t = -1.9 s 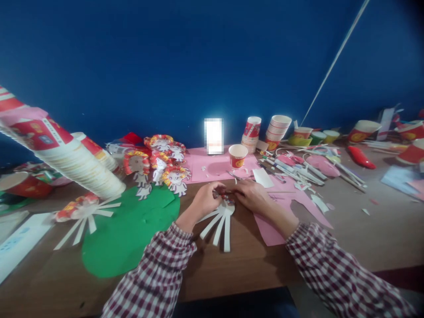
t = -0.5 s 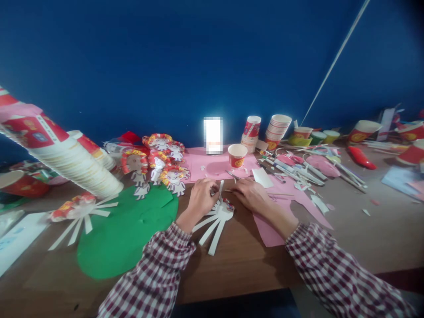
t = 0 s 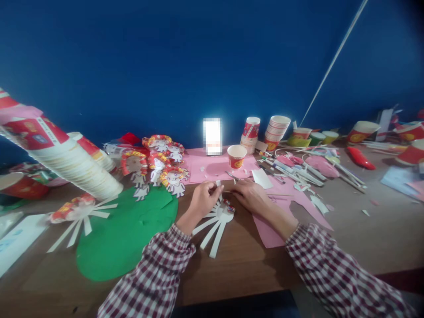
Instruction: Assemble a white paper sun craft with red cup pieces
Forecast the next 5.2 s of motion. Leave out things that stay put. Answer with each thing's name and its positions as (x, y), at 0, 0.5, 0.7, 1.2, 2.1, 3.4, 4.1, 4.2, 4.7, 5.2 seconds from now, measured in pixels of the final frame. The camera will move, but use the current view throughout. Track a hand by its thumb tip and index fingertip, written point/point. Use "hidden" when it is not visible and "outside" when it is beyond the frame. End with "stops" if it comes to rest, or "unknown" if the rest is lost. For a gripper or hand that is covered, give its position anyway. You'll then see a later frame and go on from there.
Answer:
white paper cup cut into sun rays: (222, 216) (224, 218) (224, 221) (224, 223) (223, 223) (223, 224) stops
left hand: (221, 187)/(217, 195) (220, 189)/(221, 194) (221, 192)/(223, 193) (223, 195)/(226, 193) (226, 191)/(228, 192) (224, 188)/(222, 198) (224, 189)/(223, 199) (224, 189)/(224, 197) (225, 190)/(226, 196) (223, 192)/(228, 191)

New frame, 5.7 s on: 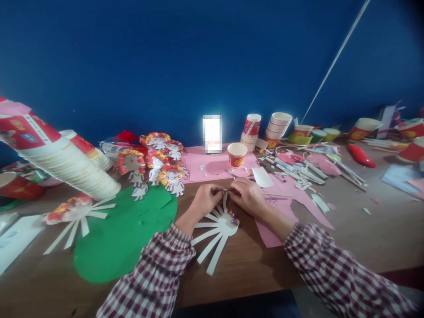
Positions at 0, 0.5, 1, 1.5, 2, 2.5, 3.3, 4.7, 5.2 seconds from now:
left hand: (225, 193)/(229, 192) (226, 194)/(227, 195) (224, 195)/(225, 198) (225, 191)/(223, 200) (226, 194)/(225, 197) (223, 195)/(222, 197) (225, 191)/(224, 195) (223, 196)/(225, 194) (225, 197)/(227, 194)

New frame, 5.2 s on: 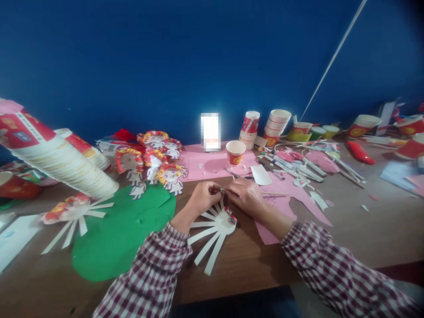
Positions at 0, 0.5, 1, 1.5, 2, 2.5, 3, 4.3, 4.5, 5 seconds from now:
left hand: (224, 195)/(225, 192) (222, 196)/(224, 195) (225, 188)/(222, 197) (224, 189)/(223, 193) (223, 191)/(223, 190) (223, 191)/(224, 190) (223, 192)/(221, 184) (222, 190)/(222, 198) (222, 190)/(222, 197) (221, 192)/(224, 193)

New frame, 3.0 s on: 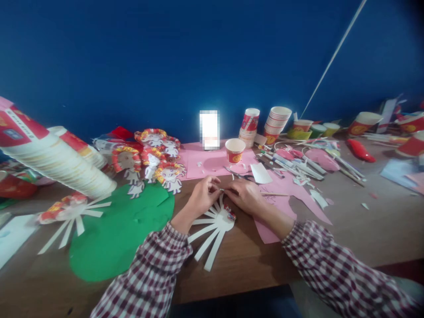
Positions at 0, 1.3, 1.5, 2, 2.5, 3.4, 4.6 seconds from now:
left hand: (222, 191)/(220, 183) (222, 189)/(221, 197) (221, 189)/(222, 196) (221, 191)/(223, 192) (221, 192)/(223, 190) (223, 189)/(226, 188) (220, 191)/(220, 194)

